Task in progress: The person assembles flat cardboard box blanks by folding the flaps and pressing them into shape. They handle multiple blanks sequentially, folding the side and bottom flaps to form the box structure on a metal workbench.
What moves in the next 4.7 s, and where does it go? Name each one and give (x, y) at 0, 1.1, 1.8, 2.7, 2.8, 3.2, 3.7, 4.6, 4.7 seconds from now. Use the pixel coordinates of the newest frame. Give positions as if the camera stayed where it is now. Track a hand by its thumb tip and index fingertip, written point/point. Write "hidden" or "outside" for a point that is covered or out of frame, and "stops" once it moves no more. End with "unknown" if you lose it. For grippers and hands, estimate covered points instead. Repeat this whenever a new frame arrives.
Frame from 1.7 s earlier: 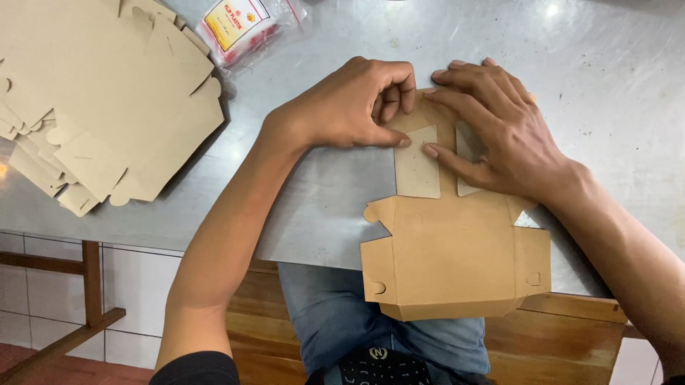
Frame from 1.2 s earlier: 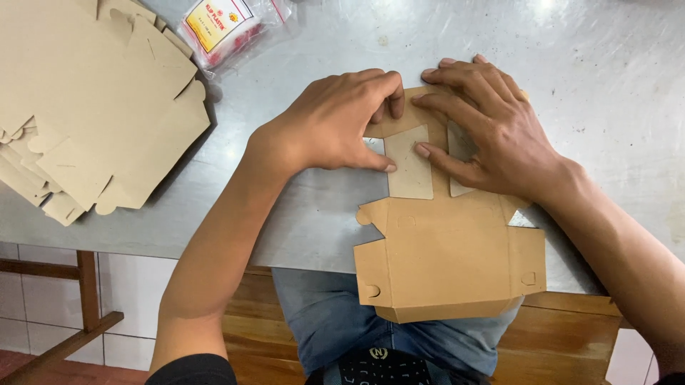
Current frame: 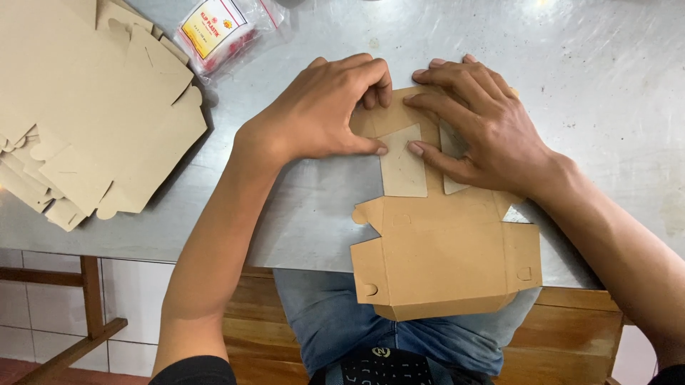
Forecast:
left hand: (382, 154)/(376, 106) (386, 151)/(380, 96) (390, 165)/(394, 93) (391, 167)/(405, 94) (389, 156)/(400, 92) (380, 144)/(392, 90) (390, 184)/(410, 91) (392, 175)/(416, 83) (390, 168)/(411, 74)

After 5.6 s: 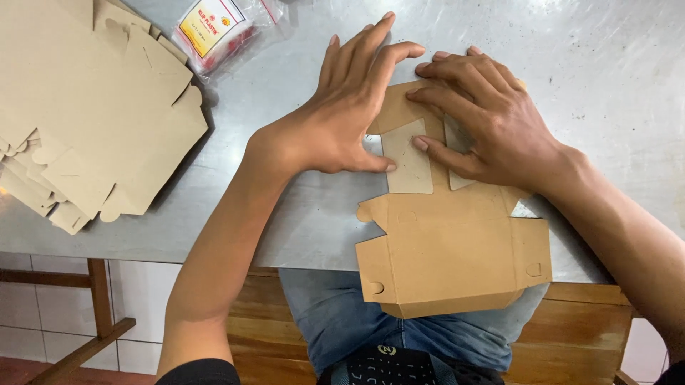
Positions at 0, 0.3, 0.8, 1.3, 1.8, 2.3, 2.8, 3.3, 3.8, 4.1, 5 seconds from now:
brown cardboard box blank: (446, 204) (446, 204) (448, 204) (453, 200) (451, 157) (513, 81) (449, 86) (402, 95) (420, 79) (415, 101) (410, 106)
left hand: (394, 171)/(418, 58) (401, 188)/(431, 68) (398, 162)/(418, 54) (440, 147)/(365, 147) (372, 95)/(340, 107) (391, 93)/(410, 60) (410, 151)/(409, 159) (417, 163)/(431, 154) (440, 142)/(449, 148) (457, 172)/(458, 179) (464, 199)/(481, 84)
right hand: (414, 138)/(413, 94) (413, 137)/(413, 91) (415, 137)/(414, 95) (489, 120)/(483, 68) (556, 59)/(556, 41) unknown

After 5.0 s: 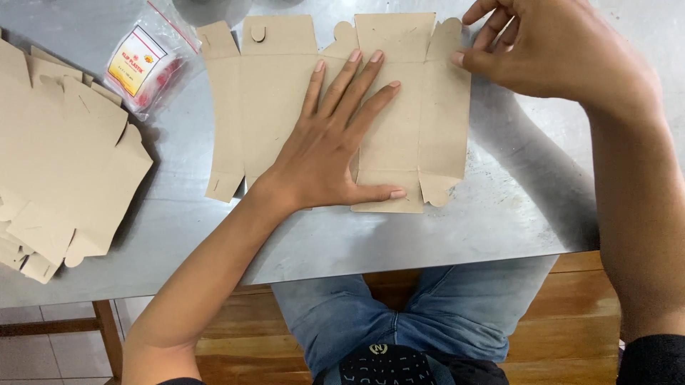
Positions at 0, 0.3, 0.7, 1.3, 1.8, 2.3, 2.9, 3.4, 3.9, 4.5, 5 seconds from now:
brown cardboard box blank: (340, 113) (341, 113) (336, 111) (332, 109) (331, 110) (330, 102) stops
left hand: (408, 194)/(399, 83) (408, 195)/(399, 83) (409, 191)/(400, 82) (411, 205)/(413, 89) (410, 216)/(392, 64) (405, 175)/(403, 79) (396, 172)/(399, 77) stops
right hand: (467, 57)/(468, 41) (471, 42)/(466, 50) (425, 31)/(425, 45) (443, 78)/(386, 32) (408, 85)/(404, 8) (419, 67)/(410, 1) (399, 164)/(381, 19) (404, 124)/outside (419, 61)/outside (403, 144)/outside (395, 170)/outside

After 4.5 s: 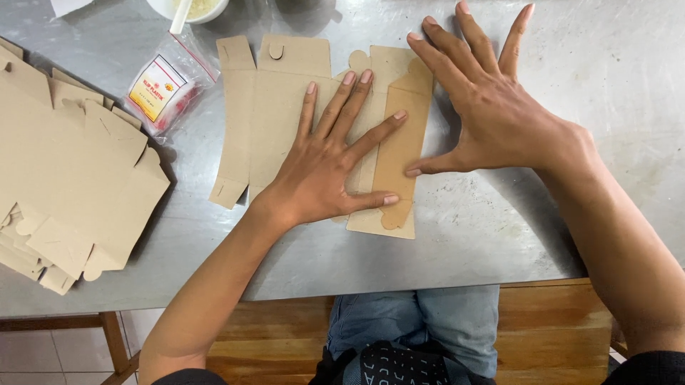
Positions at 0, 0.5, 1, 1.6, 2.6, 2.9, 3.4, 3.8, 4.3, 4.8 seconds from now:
right hand: (409, 177)/(411, 32) (400, 200)/(404, 40) (411, 150)/(426, 21) (419, 115)/(428, 23) (402, 199)/(402, 44) (405, 175)/(409, 36) (422, 104)/(426, 24) (411, 144)/(419, 30) (402, 202)/(404, 43) (406, 173)/(413, 34)

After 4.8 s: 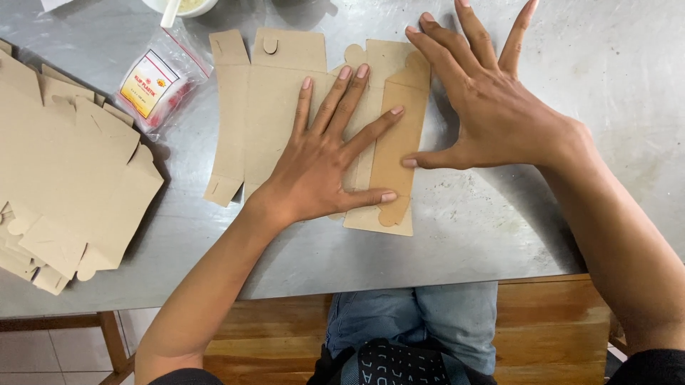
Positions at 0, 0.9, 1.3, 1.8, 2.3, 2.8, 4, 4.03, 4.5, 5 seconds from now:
brown cardboard box blank: (333, 128) (334, 129) (334, 128) (334, 129) (333, 130) (334, 130) (333, 132) (334, 129) (335, 142) (325, 124)
left hand: (400, 196)/(403, 107) (401, 196)/(403, 107) (401, 196)/(402, 105) (400, 197)/(402, 105) (400, 196)/(400, 105) (400, 196)/(394, 98) (392, 222)/(364, 77) (391, 226)/(364, 75) (260, 180)/(311, 81) outside/(143, 31)
right hand: (404, 169)/(411, 27) (406, 142)/(420, 20) (398, 195)/(401, 36) (397, 187)/(400, 36) (410, 107)/(421, 19) (403, 166)/(407, 35) (432, 127)/(379, 105) (432, 133)/(377, 117) (455, 101)/(477, 96) (444, 58)/(472, 42)

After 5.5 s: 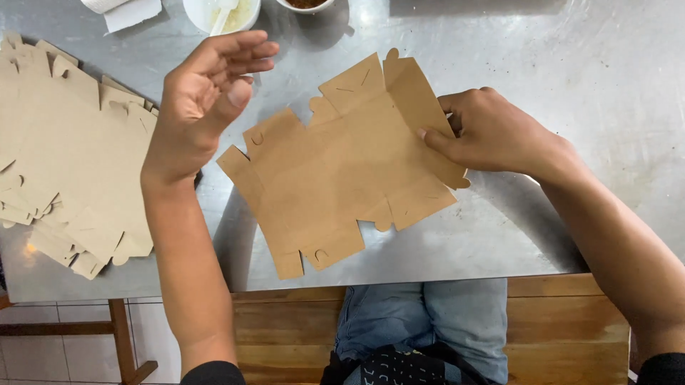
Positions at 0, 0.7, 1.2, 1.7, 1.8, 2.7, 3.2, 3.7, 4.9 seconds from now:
left hand: (246, 86)/(263, 38) (405, 152)/(376, 77) (405, 172)/(396, 101) (403, 162)/(397, 98) stops
right hand: (432, 134)/(447, 148) (402, 169)/(409, 146) (410, 118)/(411, 80) (408, 147)/(405, 68) (410, 155)/(401, 75) (417, 213)/(390, 82) (408, 161)/(398, 73) (405, 124)/(400, 77) (414, 188)/(401, 68)

